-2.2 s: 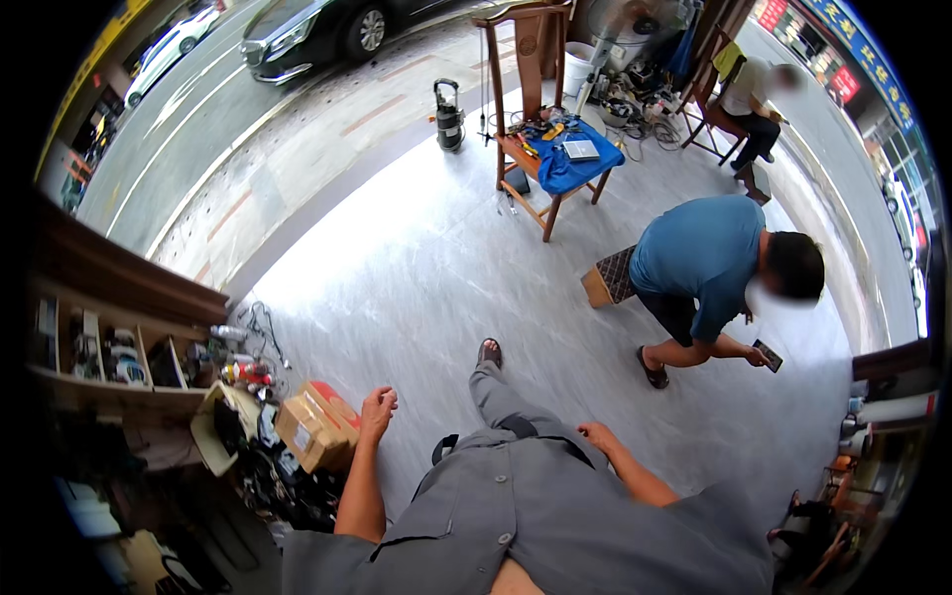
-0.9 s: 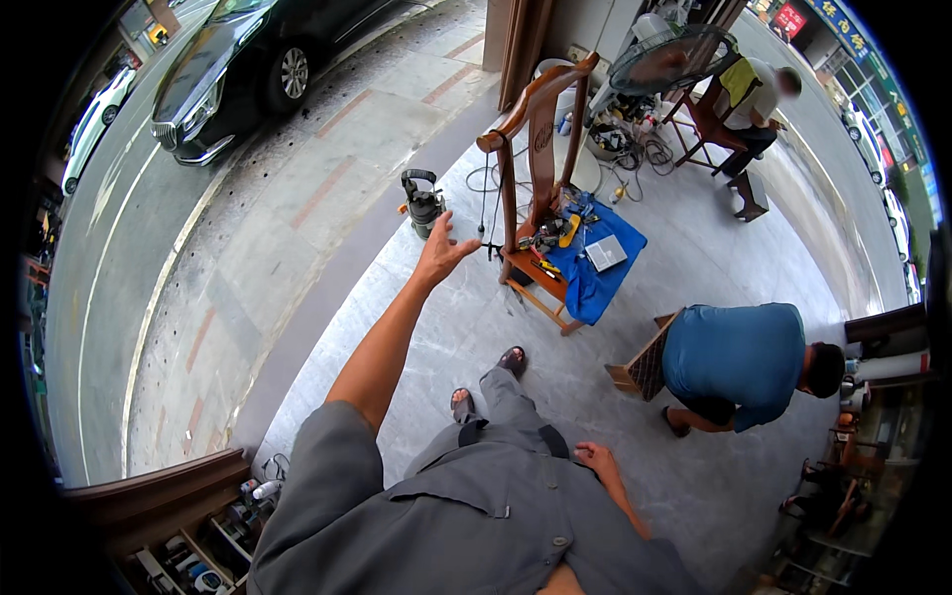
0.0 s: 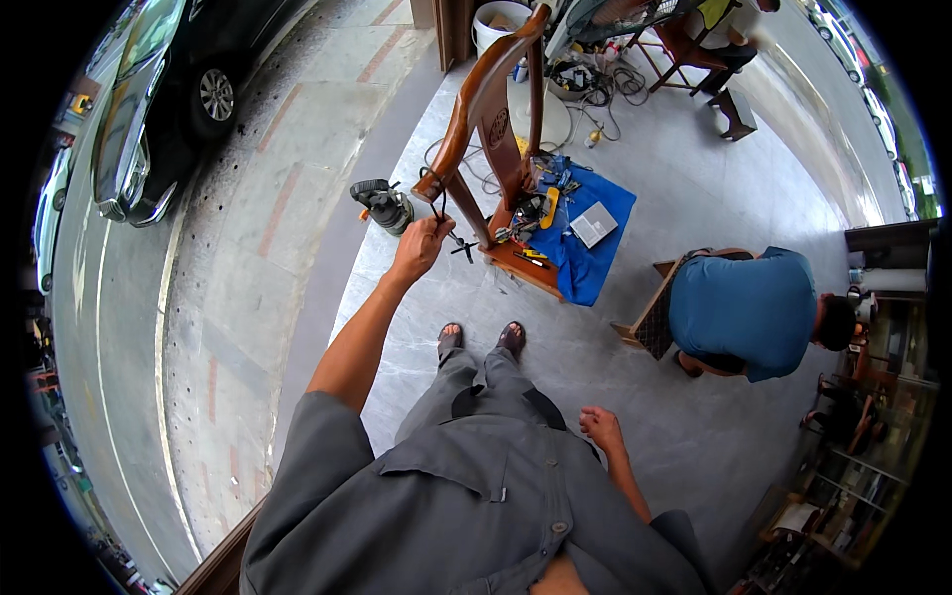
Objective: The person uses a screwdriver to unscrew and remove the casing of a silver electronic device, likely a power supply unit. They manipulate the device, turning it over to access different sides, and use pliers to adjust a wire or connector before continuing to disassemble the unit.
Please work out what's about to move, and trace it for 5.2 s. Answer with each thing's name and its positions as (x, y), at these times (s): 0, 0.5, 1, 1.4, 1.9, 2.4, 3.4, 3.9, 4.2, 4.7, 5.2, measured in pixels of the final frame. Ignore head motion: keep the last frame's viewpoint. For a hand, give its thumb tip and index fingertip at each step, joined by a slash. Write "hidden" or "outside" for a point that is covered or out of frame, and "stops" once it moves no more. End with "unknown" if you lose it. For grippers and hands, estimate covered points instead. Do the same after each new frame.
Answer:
clear-handled circuit tester with cord and clip: (448, 231) (432, 298) (471, 339) (542, 347) (592, 336) (610, 342) (578, 347) (571, 338) (616, 337) (646, 341) (643, 356)
black curved tweezers: (466, 248) (441, 299) (470, 323) (491, 341) (514, 361) (532, 358) (541, 302) (512, 294) (476, 265) (521, 322) (610, 326)
left hand: (452, 222)/(446, 226) (430, 267)/(441, 270) (389, 250)/(429, 266) (483, 259)/(503, 267) (514, 305)/(532, 301) (530, 331)/(561, 343) (543, 317)/(568, 294) (527, 298)/(544, 276) (487, 286)/(491, 266) (544, 324)/(545, 310) (614, 333)/(619, 320)
right hand: (581, 416)/(582, 411) (530, 369)/(538, 350) (452, 355)/(457, 335) (570, 329)/(542, 324) (613, 317)/(578, 303) (637, 325)/(598, 310) (579, 339)/(574, 320) (571, 362)/(573, 333) (612, 351)/(614, 337) (638, 345)/(625, 330) (621, 346)/(612, 332)

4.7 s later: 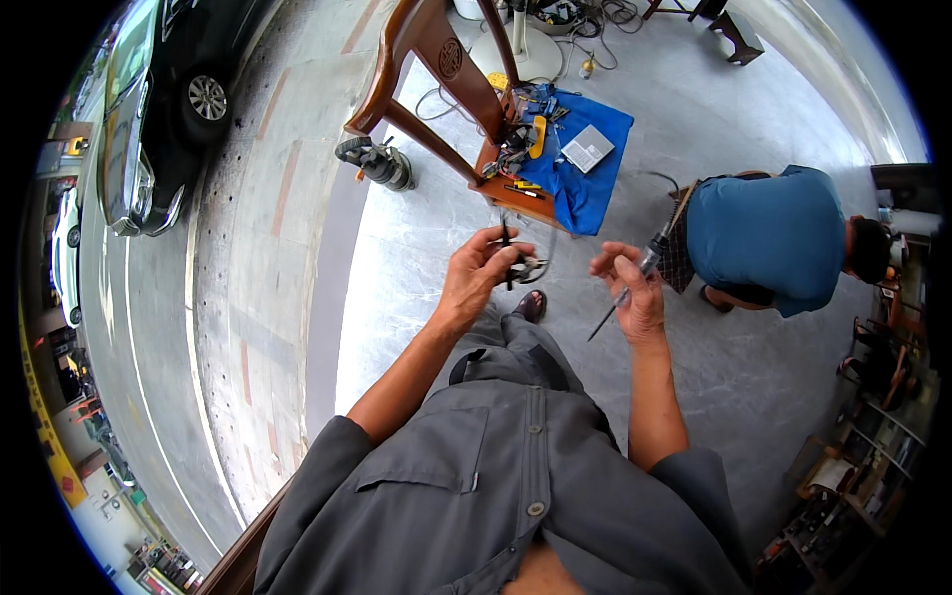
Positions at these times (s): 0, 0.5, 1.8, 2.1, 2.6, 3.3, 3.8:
clear-handled circuit tester with cord and clip: (647, 263) (637, 269) (613, 188) (610, 186) (603, 198) (594, 192) (603, 190)
black curved tweezers: (506, 253) (594, 236) (563, 160) (564, 163) (569, 170) (579, 172) (584, 179)
left hand: (512, 246)/(516, 232) (596, 250)/(603, 237) (567, 166)/(567, 154) (565, 168)/(567, 158) (572, 176)/(572, 167) (577, 174)/(579, 169) (594, 157)/(581, 132)
right hand: (625, 261)/(609, 246) (609, 265)/(600, 252) (632, 181)/(605, 176) (627, 181)/(606, 174) (590, 182)/(603, 175) (583, 181)/(589, 174) (590, 180)/(601, 171)

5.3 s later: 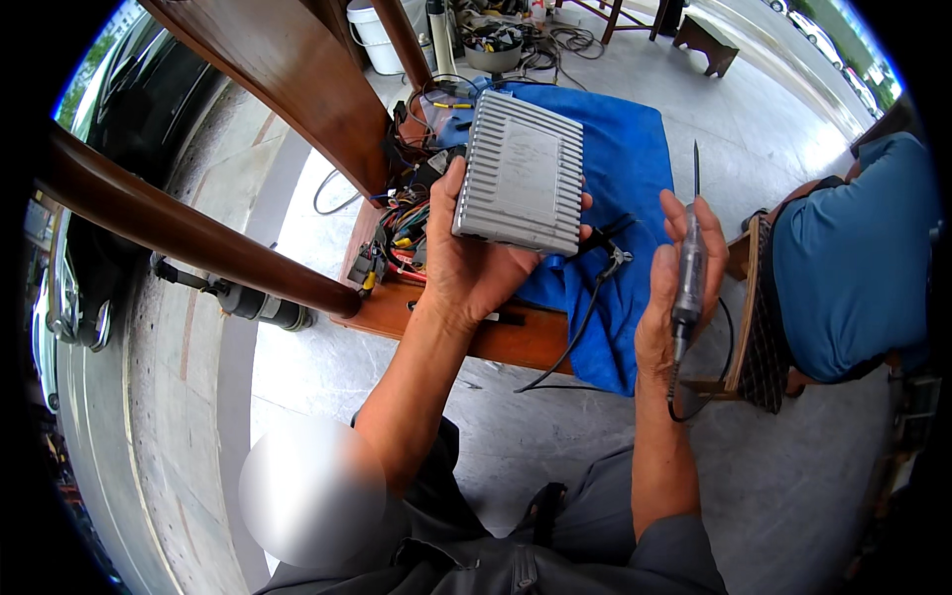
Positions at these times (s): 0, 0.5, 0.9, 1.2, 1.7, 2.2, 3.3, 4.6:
clear-handled circuit tester with cord and clip: (689, 271) (649, 309) (619, 301) (622, 308) (645, 313) (652, 303) (684, 291) (785, 344)
silver ribbed electronic module: (521, 171) (531, 192) (543, 202) (544, 209) (548, 218) (551, 216) (582, 216) (584, 221)
left hand: (448, 153)/(552, 149) (463, 146)/(563, 161) (471, 151)/(567, 166) (466, 149)/(570, 167) (479, 153)/(556, 173) (483, 161)/(519, 161) (586, 246)/(566, 188) (583, 249)/(569, 192)
right hand: (659, 249)/(693, 202) (593, 280)/(646, 232) (574, 267)/(603, 228) (580, 273)/(601, 238) (586, 276)/(626, 230) (592, 268)/(634, 221) (623, 258)/(662, 211) (745, 307)/(758, 279)

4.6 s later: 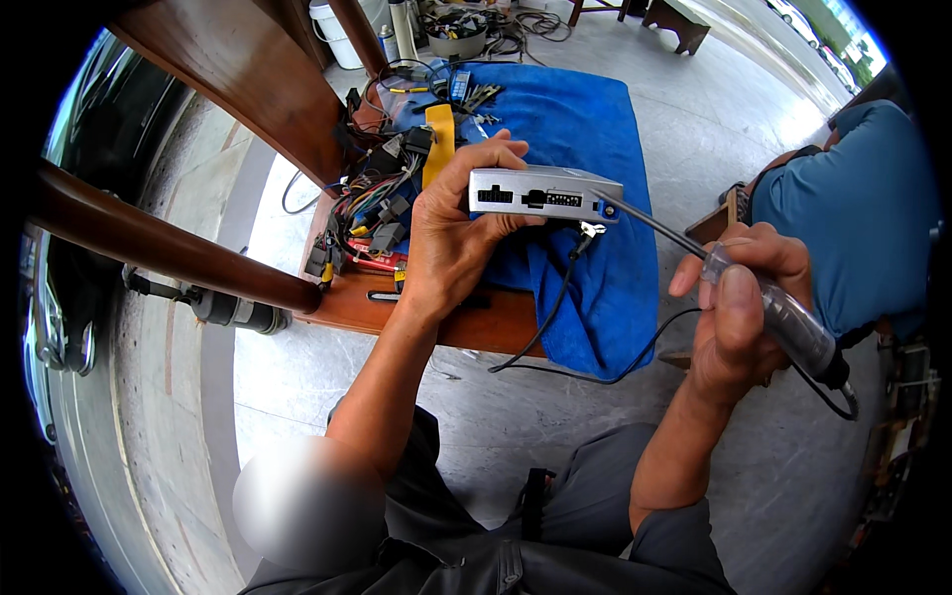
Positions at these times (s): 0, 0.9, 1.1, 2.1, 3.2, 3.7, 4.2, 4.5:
clear-handled circuit tester with cord and clip: (773, 309) (757, 299) (756, 296) (746, 311) (647, 251) (649, 257) (678, 247) (681, 238)
silver ribbed electronic module: (544, 193) (550, 193) (550, 192) (544, 187) (546, 191) (552, 188) (610, 160) (627, 159)
left hand: (545, 223)/(526, 164) (546, 225)/(527, 164) (548, 226)/(528, 163) (547, 225)/(527, 162) (550, 226)/(529, 164) (543, 216)/(522, 141) (548, 240)/(543, 207) (545, 232)/(551, 207)
right hand: (725, 271)/(738, 240) (692, 256)/(707, 242) (691, 251)/(706, 238) (675, 268)/(689, 240) (582, 234)/(607, 167) (585, 221)/(620, 179) (626, 200)/(667, 167) (633, 194)/(673, 160)

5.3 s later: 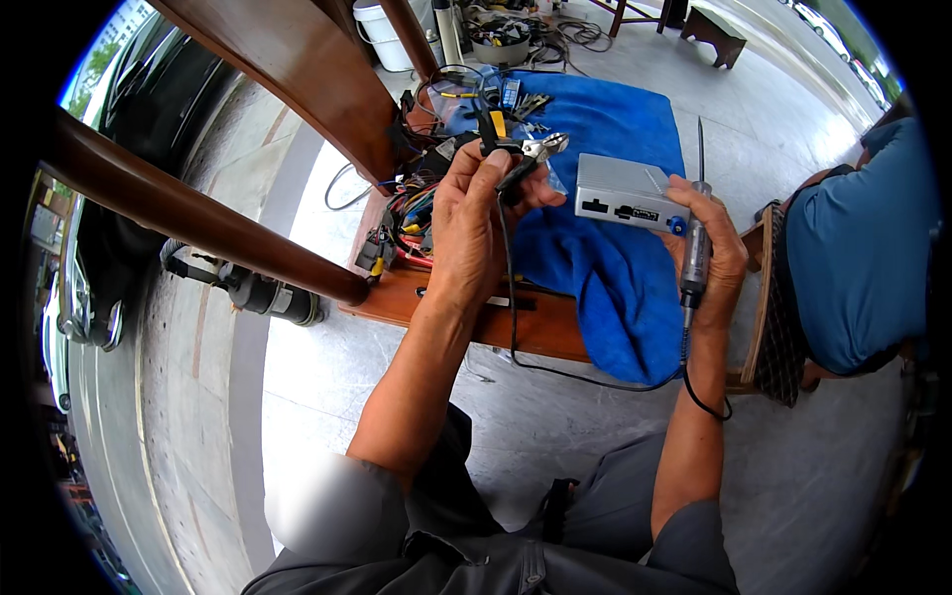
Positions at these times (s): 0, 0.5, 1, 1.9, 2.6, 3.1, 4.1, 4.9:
clear-handled circuit tester with cord and clip: (696, 250) (688, 274) (708, 287) (707, 279) (751, 279) (685, 268) (692, 279) (701, 283)
black curved tweezers: (492, 140) (511, 144) (552, 163) (617, 214) (545, 152) (508, 173) hidden hidden
left hand: (495, 153)/(517, 146) (530, 163)/(526, 142) (571, 188)/(562, 161) (627, 243)/(626, 231) (561, 175)/(565, 189) (520, 177)/(500, 171) (626, 237)/(631, 231) (650, 310)/(630, 236)
right hand: (657, 228)/(671, 191) (672, 268)/(660, 231) (660, 252)/(682, 221) (662, 239)/(674, 219) (721, 219)/(730, 206) (652, 225)/(662, 216) (655, 261)/(658, 206) (665, 251)/(666, 221)

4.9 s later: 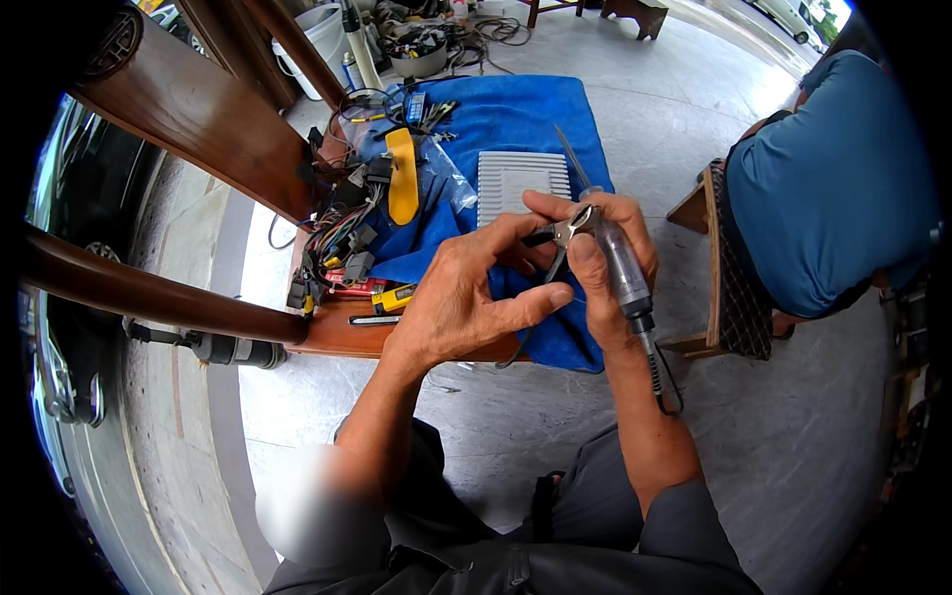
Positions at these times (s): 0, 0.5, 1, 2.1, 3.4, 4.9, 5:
clear-handled circuit tester with cord and clip: (620, 263) (611, 272) (623, 266) (630, 276) (575, 262) (581, 259) (581, 257)
silver ribbed electronic module: (522, 192) (522, 192) (522, 192) (522, 192) (516, 207) (519, 174) (520, 173)
left hand: (570, 301)/(542, 229) (556, 287)/(542, 221) (579, 314)/(562, 230) (602, 323)/(587, 245) (622, 386)/(587, 301) (518, 249)/(518, 218) (519, 249)/(518, 218)
right hand: (570, 240)/(572, 207) (563, 256)/(557, 211) (585, 257)/(580, 209) (631, 279)/(587, 212) (553, 259)/(556, 203) (571, 246)/(584, 189) (571, 246)/(585, 189)

